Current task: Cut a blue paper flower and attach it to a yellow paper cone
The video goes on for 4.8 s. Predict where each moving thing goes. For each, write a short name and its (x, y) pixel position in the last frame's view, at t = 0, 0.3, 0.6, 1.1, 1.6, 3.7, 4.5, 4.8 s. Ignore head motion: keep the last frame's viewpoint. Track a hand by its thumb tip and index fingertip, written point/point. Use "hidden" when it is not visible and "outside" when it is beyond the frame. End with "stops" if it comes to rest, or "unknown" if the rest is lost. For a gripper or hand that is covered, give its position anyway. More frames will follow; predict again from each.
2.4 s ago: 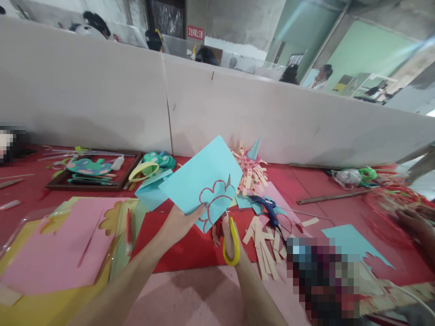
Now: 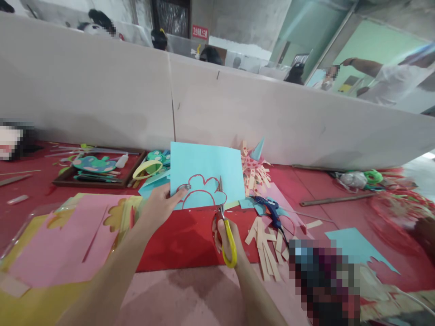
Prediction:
blue paper with red flower outline: (206, 175) (215, 173) (211, 176) (211, 176) (215, 179) stops
left hand: (187, 188)/(181, 196) (203, 214)/(206, 200) (210, 202)/(208, 211) (204, 197)/(205, 210) (208, 203)/(206, 208) (205, 199)/(207, 201) (200, 194)/(198, 200) (201, 194)/(199, 200)

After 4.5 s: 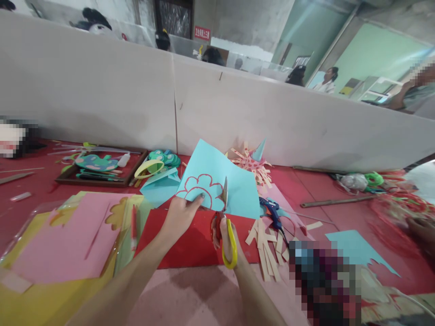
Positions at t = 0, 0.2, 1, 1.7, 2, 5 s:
blue paper with red flower outline: (219, 181) (219, 180) (209, 177) (199, 174) (199, 174) (206, 181)
yellow-handled scissors: (226, 222) (226, 222) (224, 222) (220, 224) (219, 224) (217, 228)
right hand: (223, 217)/(213, 228) (223, 217)/(214, 229) (220, 219)/(215, 230) (214, 221)/(214, 231) (213, 222)/(213, 232) (208, 227)/(205, 235)

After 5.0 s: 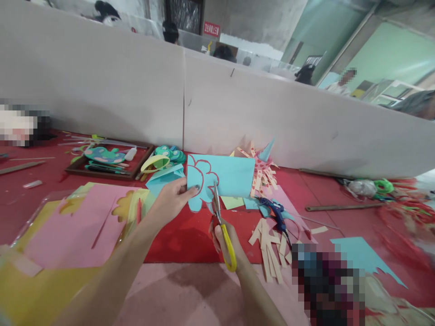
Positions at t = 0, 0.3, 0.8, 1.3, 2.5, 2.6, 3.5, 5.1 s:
blue paper with red flower outline: (214, 178) (213, 178) (210, 179) (206, 181) (194, 187) (195, 186) (209, 181) (213, 185)
yellow-handled scissors: (222, 225) (220, 227) (218, 227) (215, 228) (212, 231) (212, 230) (225, 226) (227, 225)
left hand: (199, 188)/(198, 194) (197, 186)/(190, 195) (194, 184)/(185, 192) (191, 183)/(179, 190) (185, 186)/(172, 191) (186, 186)/(176, 191) (215, 199)/(210, 213) (219, 202)/(219, 200)
right hand: (213, 224)/(209, 232) (214, 225)/(212, 234) (211, 228)/(213, 237) (208, 229)/(213, 238) (204, 234)/(211, 242) (204, 234)/(211, 241) (221, 222)/(212, 232) (215, 222)/(217, 232)

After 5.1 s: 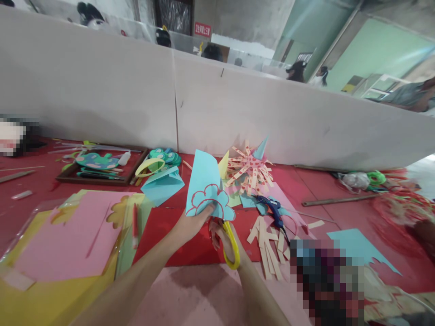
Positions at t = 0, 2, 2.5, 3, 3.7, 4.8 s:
left hand: (214, 203)/(214, 201) (214, 198)/(206, 212) (209, 196)/(203, 208) (203, 192)/(197, 208) (200, 189)/(195, 208) (193, 185)/(181, 197)
right hand: (211, 223)/(214, 233) (212, 222)/(210, 217) (211, 222)/(209, 216) (210, 221)/(209, 231) (209, 222)/(212, 231) (208, 221)/(213, 236)

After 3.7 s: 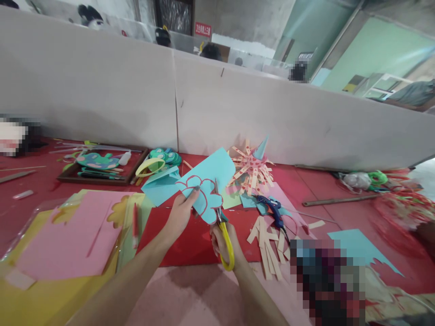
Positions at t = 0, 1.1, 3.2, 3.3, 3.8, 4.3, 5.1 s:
blue paper with red flower outline: (207, 183) (205, 183) (207, 191) (206, 191) (202, 191) (200, 191) (205, 188)
left hand: (200, 189)/(195, 207) (193, 185)/(181, 197) (197, 190)/(185, 201) (197, 190)/(184, 202) (193, 187)/(180, 199) (189, 186)/(180, 197) (198, 197)/(199, 200)

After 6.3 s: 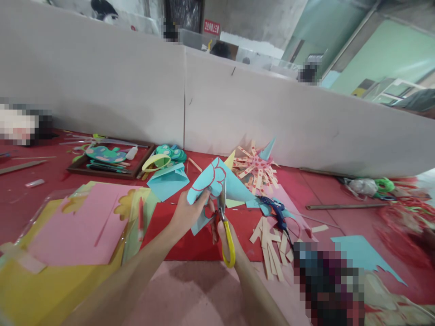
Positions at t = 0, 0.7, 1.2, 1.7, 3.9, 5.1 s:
left hand: (211, 190)/(212, 199) (212, 193)/(211, 208) (212, 194)/(209, 210) (212, 194)/(210, 207) (210, 193)/(208, 207) (207, 192)/(203, 206)

